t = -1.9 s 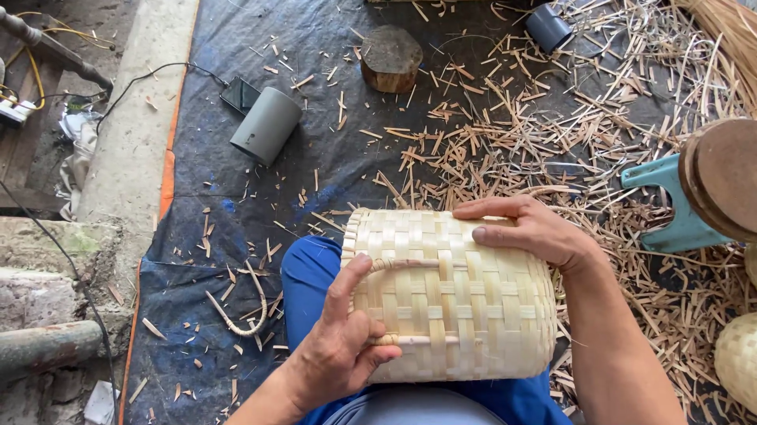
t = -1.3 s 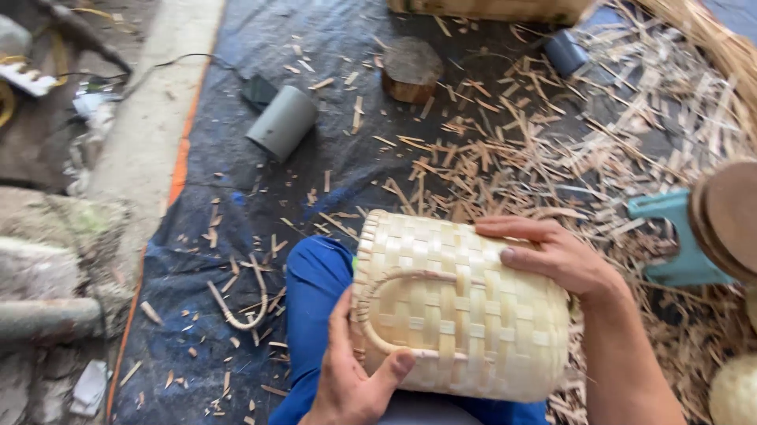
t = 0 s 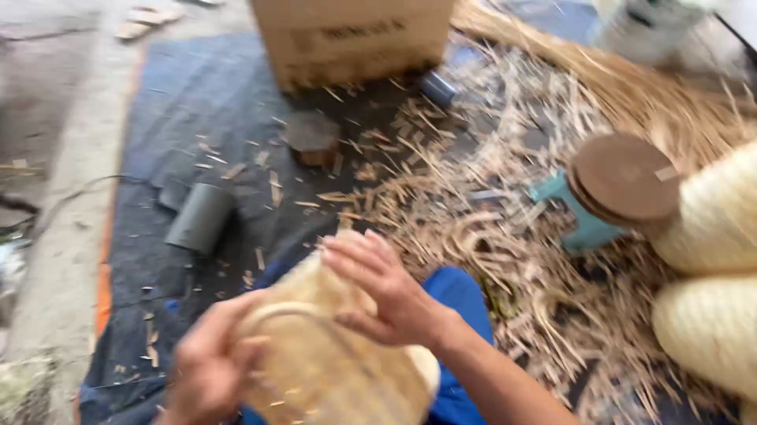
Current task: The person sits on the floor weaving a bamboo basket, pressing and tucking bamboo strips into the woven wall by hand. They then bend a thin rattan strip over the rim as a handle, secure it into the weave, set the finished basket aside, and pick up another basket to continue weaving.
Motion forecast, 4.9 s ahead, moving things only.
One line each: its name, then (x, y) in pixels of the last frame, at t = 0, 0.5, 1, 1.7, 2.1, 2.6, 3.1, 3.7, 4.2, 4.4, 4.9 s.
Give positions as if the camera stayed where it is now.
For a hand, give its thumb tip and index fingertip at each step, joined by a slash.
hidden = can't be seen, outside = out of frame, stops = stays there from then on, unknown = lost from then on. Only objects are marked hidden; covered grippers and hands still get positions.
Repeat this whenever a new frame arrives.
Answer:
woven bamboo basket with handles: (337, 354) (180, 382) outside outside outside (267, 389) (336, 362) (350, 361) (365, 353) (370, 348) (372, 360)
U-shaped wrapped rattan handle: hidden (353, 271) (349, 295) (391, 283) (407, 267) (359, 231) (336, 247) (359, 239) (382, 239) (382, 240) (380, 251)
left hand: (258, 341)/(256, 296) (14, 376)/(75, 378) outside outside/(77, 420) (73, 422)/(95, 416) (182, 340)/(182, 335) (290, 298)/(277, 269) (345, 327)/(298, 247) (341, 326)/(304, 263) (351, 363)/(323, 307) (365, 346)/(362, 322)
right hand: (346, 311)/(336, 258) (301, 408)/(276, 355) (375, 312)/(363, 289) (393, 293)/(398, 289) (411, 274)/(412, 270) (356, 239)/(344, 235) (326, 253)/(319, 249) (350, 252)/(342, 240) (379, 238)/(371, 236) (385, 236)/(376, 235) (383, 246)/(376, 251)

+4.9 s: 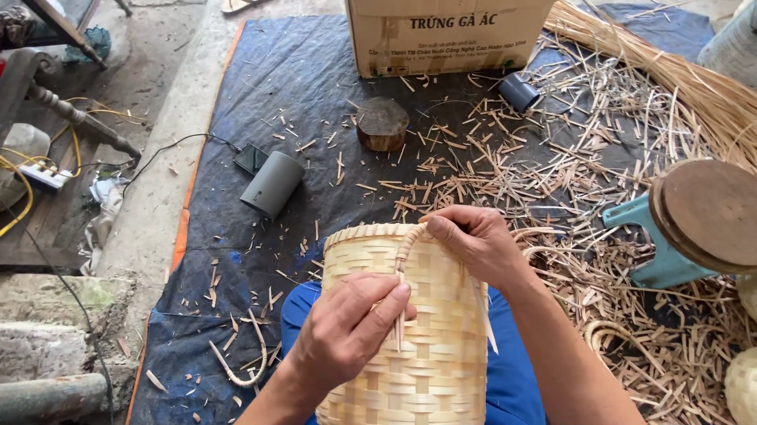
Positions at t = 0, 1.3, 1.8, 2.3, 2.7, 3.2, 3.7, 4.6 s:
woven bamboo basket with handles: (405, 328) (407, 330) (427, 328) (427, 326) (422, 326) stops
U-shaped wrapped rattan handle: (426, 228) (440, 210) (474, 215) (500, 196) (472, 215) (458, 217) (456, 218) (442, 235)
left hand: (401, 312)/(404, 285) (395, 331)/(391, 307) (425, 325)/(415, 293) (426, 325)/(413, 295) (423, 328)/(409, 293) (425, 362)/(397, 329) (427, 368)/(393, 325) (423, 363)/(393, 325)
right hand: (431, 222)/(421, 228) (454, 208)/(442, 208) (494, 208)/(479, 212) (511, 201)/(506, 191) (474, 223)/(466, 211) (459, 222)/(454, 218) (455, 222)/(450, 216) (443, 241)/(434, 233)

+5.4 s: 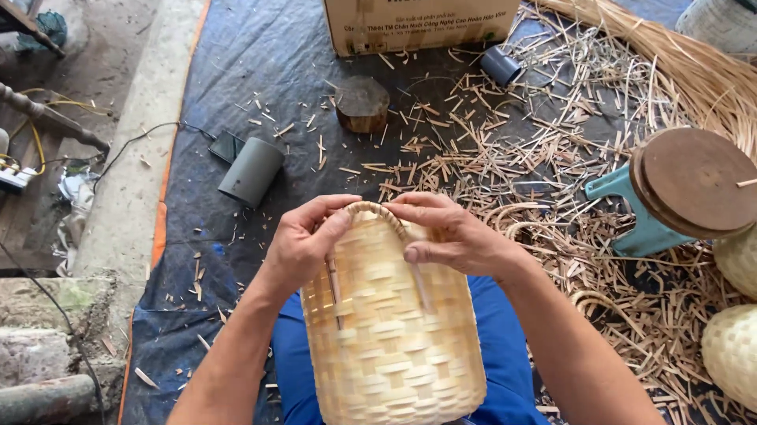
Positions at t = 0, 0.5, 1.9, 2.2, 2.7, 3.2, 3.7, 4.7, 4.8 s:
woven bamboo basket with handles: (393, 321) (390, 323) (404, 324) (404, 326) (411, 331) (415, 331) (420, 330) (459, 322) (455, 326)
U-shaped wrapped rattan handle: (369, 208) (366, 212) (349, 216) (351, 218) (372, 217) (400, 216) (405, 212) (351, 339) (342, 344)
left hand: (346, 220)/(357, 204) (349, 216)/(364, 211) (322, 208)/(371, 212) (321, 212)/(374, 211) (347, 208)/(392, 205) (379, 200)/(411, 210) (389, 194)/(415, 208) (345, 335)/(351, 295) (340, 339)/(338, 292)
right hand: (407, 263)/(387, 213) (395, 273)/(384, 213) (368, 223)/(376, 219) (368, 222)/(375, 218) (391, 225)/(401, 225) (418, 235)/(424, 232) (410, 222)/(436, 232) (467, 264)/(448, 237) (455, 265)/(440, 238)

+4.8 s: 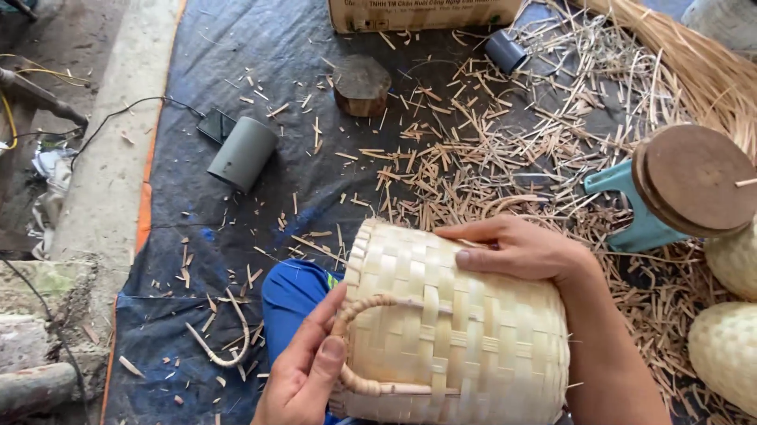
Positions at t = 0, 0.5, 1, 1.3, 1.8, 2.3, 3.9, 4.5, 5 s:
woven bamboo basket with handles: (455, 325) (459, 313) (445, 326) (443, 322) (438, 315) (420, 316) (376, 192) (343, 171) (339, 57)
U-shaped wrapped rattan handle: (338, 342) (355, 350) (329, 361) (331, 333) (328, 320) (307, 323) (287, 205) (282, 211) (343, 108)
left hand: (337, 339)/(334, 288) (351, 385)/(346, 307) (356, 360)/(342, 299) (366, 385)/(360, 309) (370, 378)/(345, 355) (332, 337)/(307, 285) (318, 241)/(287, 228) (296, 186)/(285, 186) (374, 147)/(358, 134)
right hand: (456, 262)/(440, 232) (456, 259)/(439, 238) (438, 273)/(422, 245) (436, 255)/(422, 237) (426, 247)/(415, 234) (448, 211)/(436, 209) (451, 210)/(449, 199) (380, 165)/(390, 168) (377, 79)/(391, 48)

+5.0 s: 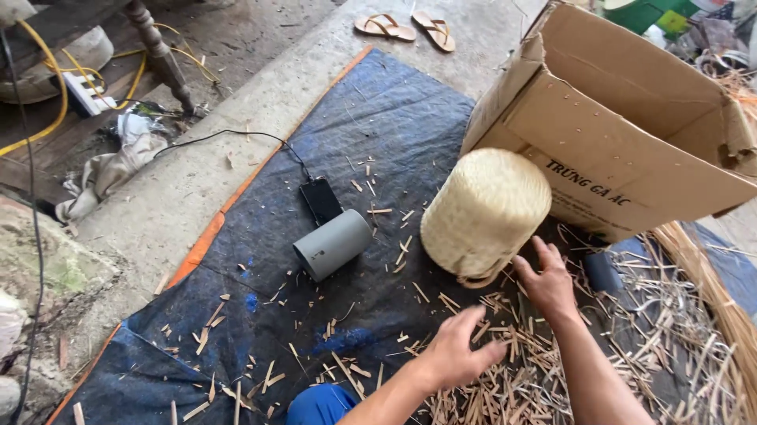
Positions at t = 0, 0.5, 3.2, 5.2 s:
woven bamboo basket with handles: (485, 215) (502, 211) hidden (488, 196)
U-shaped wrapped rattan handle: (475, 280) (492, 275) hidden (469, 262)
left hand: (497, 351)/(473, 308) outside outside unknown
right hand: (515, 260)/(540, 238) (515, 245)/(558, 219) (461, 365)/(455, 347) outside

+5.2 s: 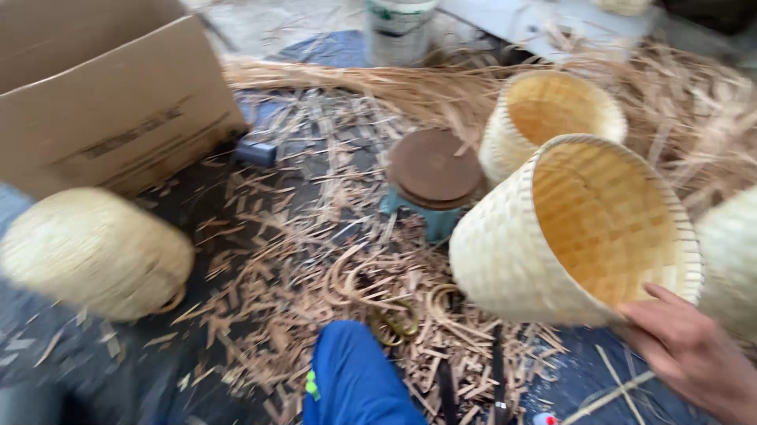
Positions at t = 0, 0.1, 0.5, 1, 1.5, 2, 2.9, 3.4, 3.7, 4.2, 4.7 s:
woven bamboo basket without handles: (576, 234) (505, 250) (291, 418) outside outside outside outside outside outside outside outside
right hand: (622, 326)/(615, 305) (602, 337)/(586, 317) (399, 317)/(370, 285) (330, 318)/(320, 338) outside/(265, 335) outside/(257, 353) outside/(261, 387) outside outside outside/(252, 423) outside/(246, 421)

